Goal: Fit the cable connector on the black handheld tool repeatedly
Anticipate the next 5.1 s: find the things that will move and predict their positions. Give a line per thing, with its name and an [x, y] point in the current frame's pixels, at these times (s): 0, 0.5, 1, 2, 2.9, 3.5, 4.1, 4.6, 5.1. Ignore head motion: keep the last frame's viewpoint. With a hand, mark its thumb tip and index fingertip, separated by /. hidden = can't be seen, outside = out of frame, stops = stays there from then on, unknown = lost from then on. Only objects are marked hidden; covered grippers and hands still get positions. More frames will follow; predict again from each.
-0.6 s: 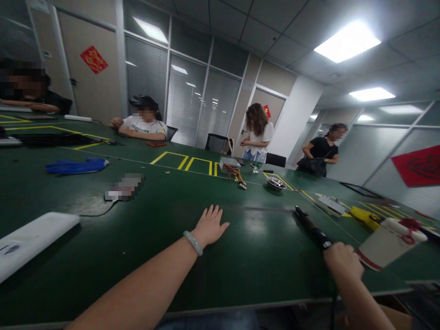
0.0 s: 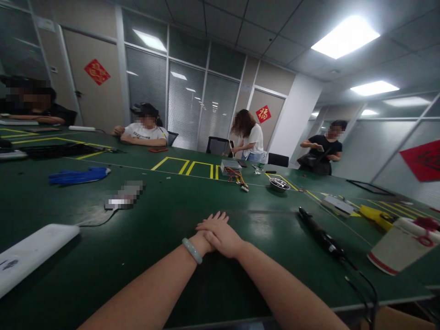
black handheld electric screwdriver: [320, 235] [320, 235] [320, 233] [205, 223] [203, 222] [205, 221] [210, 222] stops
black cable with connector: [363, 282] [363, 282] [363, 282] [265, 245] [257, 263] [259, 264] [264, 271] [266, 274] [266, 274]
left hand: [224, 237]/[231, 221] [230, 231]/[230, 218] unknown
right hand: [205, 234]/[196, 230] [252, 215]/[256, 203] [319, 235]/[333, 239] [223, 231]/[221, 219] [243, 249]/[245, 255] [242, 226]/[242, 224] [247, 228]/[247, 227] stops

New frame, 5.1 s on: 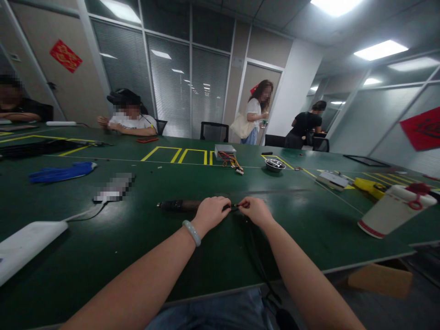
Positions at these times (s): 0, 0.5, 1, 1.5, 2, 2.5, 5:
black handheld electric screwdriver: [195, 205] [194, 204] [193, 205] [194, 205] [194, 206] [195, 207] [299, 202]
black cable with connector: [254, 249] [251, 247] [251, 248] [251, 250] [251, 249] [254, 253] [348, 241]
left hand: [231, 209]/[230, 207] [231, 209]/[232, 206] [230, 210]/[230, 207] [230, 210]/[230, 206] [231, 210]/[229, 207] [230, 211]/[230, 208] [223, 208]/[217, 197]
right hand: [241, 208]/[240, 207] [238, 210]/[237, 208] [237, 210]/[236, 208] [235, 209]/[234, 208] [239, 208]/[238, 206] [238, 209]/[236, 208] [299, 205]/[304, 200]

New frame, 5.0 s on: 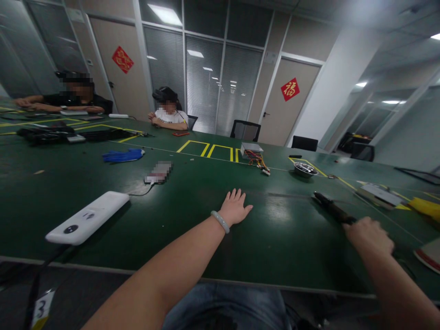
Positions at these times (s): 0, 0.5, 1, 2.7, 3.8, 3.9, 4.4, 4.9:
black handheld electric screwdriver: [338, 214] [348, 219] [348, 219] hidden [241, 201] [241, 200] [235, 200] [220, 196]
black cable with connector: [406, 269] [398, 257] [398, 257] hidden [308, 244] [311, 246] [291, 227] [279, 251]
left hand: [253, 205]/[246, 194] [247, 214]/[254, 202] [247, 215]/[254, 203] [260, 213]/[260, 189] [259, 202]/[259, 195] [259, 203]/[260, 192] [261, 214]/[264, 202] [245, 209]/[249, 199]
right hand: [337, 216]/[343, 212] [233, 207]/[225, 202] [235, 207]/[227, 202] unknown

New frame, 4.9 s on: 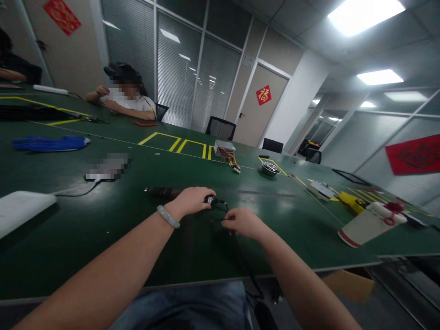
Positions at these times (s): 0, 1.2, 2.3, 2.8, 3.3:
black handheld electric screwdriver: [180, 194] [188, 196] [183, 197] [265, 203] [280, 203]
black cable with connector: [238, 246] [245, 244] [233, 239] [285, 243] [318, 238]
left hand: [211, 207]/[216, 196] [219, 204]/[218, 204] [217, 205]/[220, 200] [214, 198]/[219, 192] [216, 203]/[215, 193]
right hand: [224, 226]/[226, 229] [225, 205]/[223, 204] [223, 203]/[222, 202] [289, 217]/[290, 217] unknown

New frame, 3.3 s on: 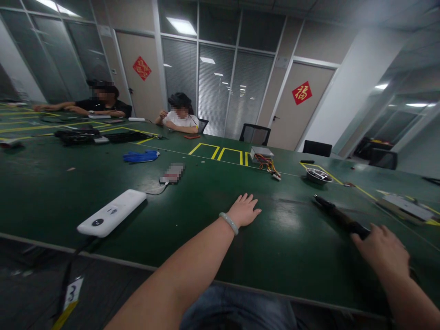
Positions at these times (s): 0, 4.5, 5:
black handheld electric screwdriver: [342, 218] [254, 201] [250, 201]
black cable with connector: [414, 273] [414, 273] [320, 256]

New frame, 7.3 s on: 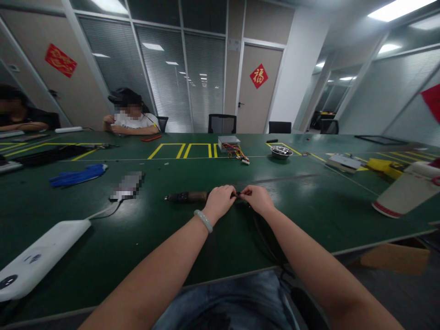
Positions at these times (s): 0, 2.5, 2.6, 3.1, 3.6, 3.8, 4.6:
black handheld electric screwdriver: [201, 196] [327, 195] [327, 195] [327, 195] [327, 195] [327, 195] [305, 195]
black cable with connector: [260, 234] [381, 223] [381, 223] [381, 223] [381, 223] [381, 223] [368, 226]
left hand: [236, 198]/[235, 195] [230, 203]/[227, 190] [230, 203]/[229, 189] [230, 216]/[237, 198] [232, 213]/[237, 197] [234, 210]/[237, 196] [235, 202]/[236, 190]

